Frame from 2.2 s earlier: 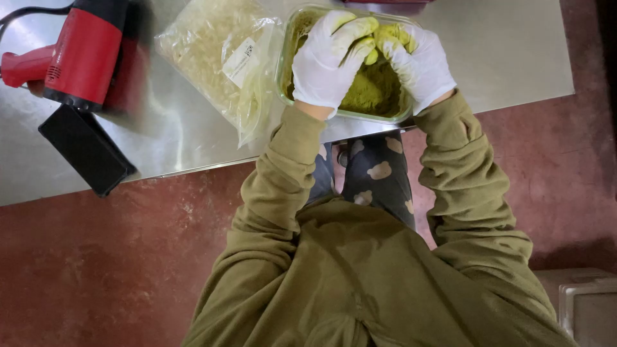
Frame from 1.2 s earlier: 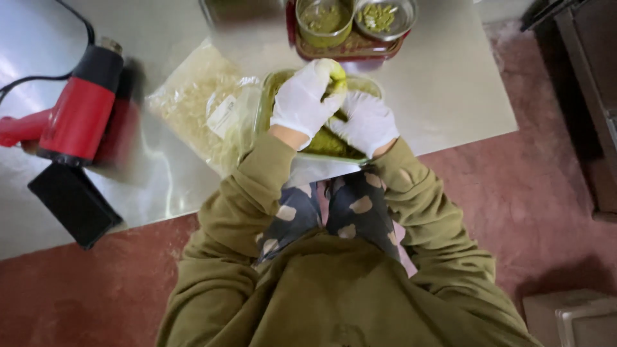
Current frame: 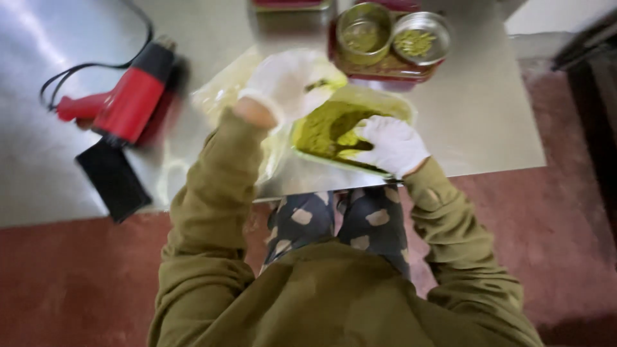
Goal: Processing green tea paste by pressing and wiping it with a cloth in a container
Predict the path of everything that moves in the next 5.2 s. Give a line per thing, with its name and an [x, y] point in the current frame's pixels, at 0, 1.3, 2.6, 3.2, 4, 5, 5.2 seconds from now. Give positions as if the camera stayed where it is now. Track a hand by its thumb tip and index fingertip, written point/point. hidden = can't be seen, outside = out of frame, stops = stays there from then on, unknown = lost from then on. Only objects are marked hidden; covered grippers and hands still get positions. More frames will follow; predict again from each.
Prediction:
glass container of green powder: [351, 131] [333, 133] [337, 131] stops
left hand: [330, 88]/[342, 83] [273, 135]/[264, 142] [329, 142]/[321, 134] [348, 134]/[342, 123] [335, 136]/[329, 128] [350, 161]/[347, 161] [355, 162]/[350, 160]
right hand: [342, 154]/[345, 140] [315, 189]/[317, 170] [342, 144]/[341, 146] [350, 132]/[346, 129] [361, 122]/[357, 123] [387, 109]/[373, 106] [387, 109]/[374, 99]

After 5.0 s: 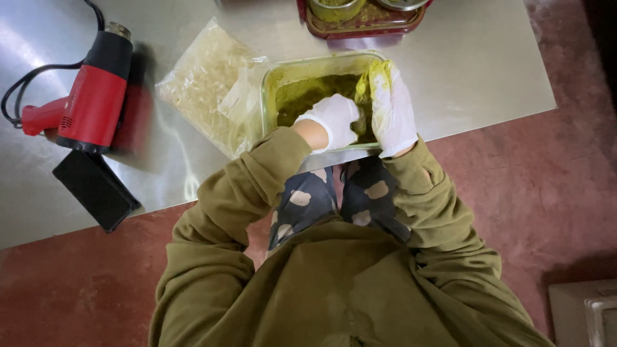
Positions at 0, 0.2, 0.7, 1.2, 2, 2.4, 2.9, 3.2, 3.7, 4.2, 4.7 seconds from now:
left hand: [346, 134]/[343, 135] [351, 134]/[346, 133] [355, 133]/[351, 132] [359, 132]/[369, 123] [364, 131]/[372, 125] [349, 97]/[346, 91] [366, 134]/[370, 128] [354, 133]/[370, 135] [341, 82]/[345, 70] [333, 79]/[330, 68] [341, 84]/[335, 72]
right hand: [379, 72]/[364, 70] [379, 72]/[365, 62] [384, 71]/[369, 79] [385, 71]/[373, 82] [383, 73]/[372, 84] [383, 73]/[372, 86] [383, 73]/[371, 80] [385, 70]/[371, 82] [378, 73]/[366, 52] [372, 72]/[357, 61] [366, 81]/[358, 65]

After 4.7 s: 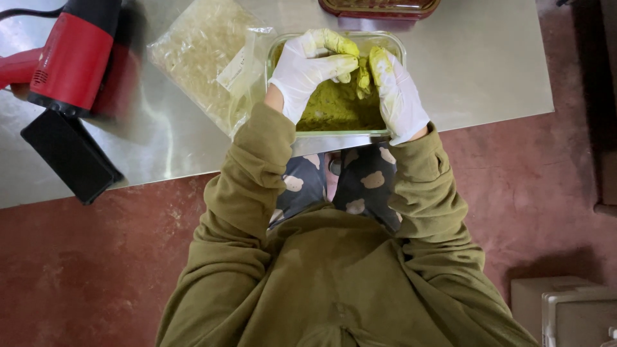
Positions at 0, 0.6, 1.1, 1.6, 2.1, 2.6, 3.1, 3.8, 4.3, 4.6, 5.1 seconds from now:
left hand: [356, 65]/[350, 52] [356, 67]/[353, 55] [361, 66]/[362, 56] [361, 67]/[361, 59] [365, 74]/[362, 62] [365, 72]/[363, 61] [367, 74]/[367, 30] [364, 72]/[366, 31] [359, 69]/[366, 42] [354, 64]/[366, 42] [361, 67]/[365, 44]
right hand: [380, 65]/[372, 48] [379, 67]/[374, 46] [379, 59]/[368, 47] [374, 63]/[370, 48] [378, 61]/[364, 70] [376, 59]/[359, 56] [377, 55]/[366, 40] [371, 61]/[356, 49] [364, 67]/[353, 51] [365, 69]/[354, 52] [364, 65]/[360, 51]

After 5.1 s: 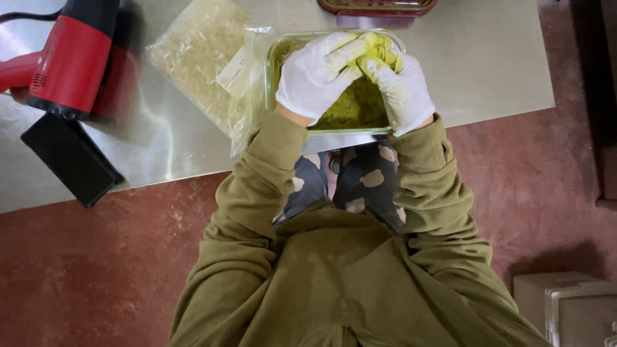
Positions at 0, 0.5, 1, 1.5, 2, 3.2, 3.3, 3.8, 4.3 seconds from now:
left hand: [360, 65]/[365, 41] [355, 61]/[362, 37] [360, 59]/[358, 38] [361, 64]/[362, 48] [358, 57]/[362, 44] [362, 66]/[370, 36] [355, 64]/[371, 39] [343, 62]/[369, 42] [357, 64]/[366, 39]
right hand: [364, 63]/[359, 49] [365, 59]/[356, 43] [372, 53]/[357, 42] [377, 54]/[360, 47] [378, 51]/[364, 35] [369, 61]/[359, 44] [365, 67]/[359, 46] [363, 68]/[359, 59] [359, 61]/[358, 38]

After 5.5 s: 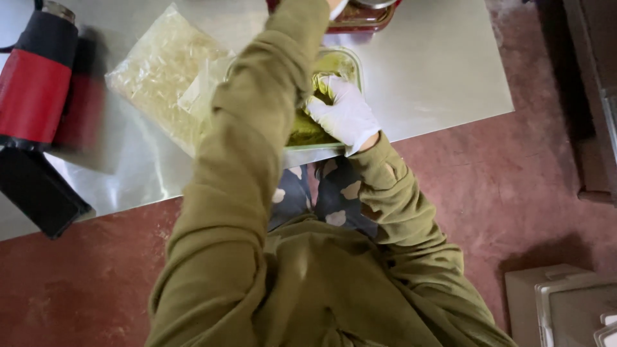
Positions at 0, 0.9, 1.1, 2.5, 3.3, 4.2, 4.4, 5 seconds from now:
left hand: [310, 24]/[305, 18] [198, 141]/[202, 134] [225, 135]/[211, 122] [240, 115]/[229, 125] [303, 88]/[301, 75] [307, 101]/[310, 89] [308, 102]/[307, 86] [296, 94]/[296, 81]
right hand: [299, 97]/[299, 97] [298, 99]/[283, 96] [305, 77]/[288, 82] [300, 95]/[285, 90] [314, 87]/[310, 99] [310, 101]/[319, 109] [310, 103]/[322, 106] [298, 103]/[312, 108]

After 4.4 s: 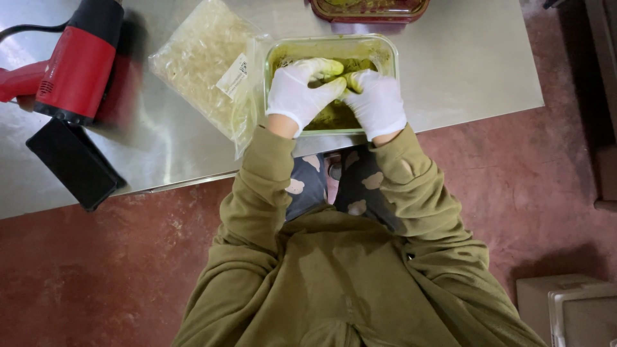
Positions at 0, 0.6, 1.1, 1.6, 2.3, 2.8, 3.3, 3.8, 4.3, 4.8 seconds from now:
left hand: [342, 83]/[342, 68] [330, 76]/[331, 63] [329, 79]/[328, 67] [330, 80]/[334, 71] [344, 114]/[353, 120] [349, 112]/[355, 115] [354, 102]/[363, 105] [367, 100]/[364, 62] [361, 106]/[356, 101] [354, 101]/[353, 99]
right hand: [339, 88]/[351, 92] [331, 85]/[344, 91] [335, 87]/[336, 77] [354, 62]/[349, 62] [359, 60]/[361, 51] [374, 53]/[377, 43] [374, 53]/[376, 44] [378, 49]/[381, 42] [376, 47]/[379, 41] [371, 55]/[377, 47]

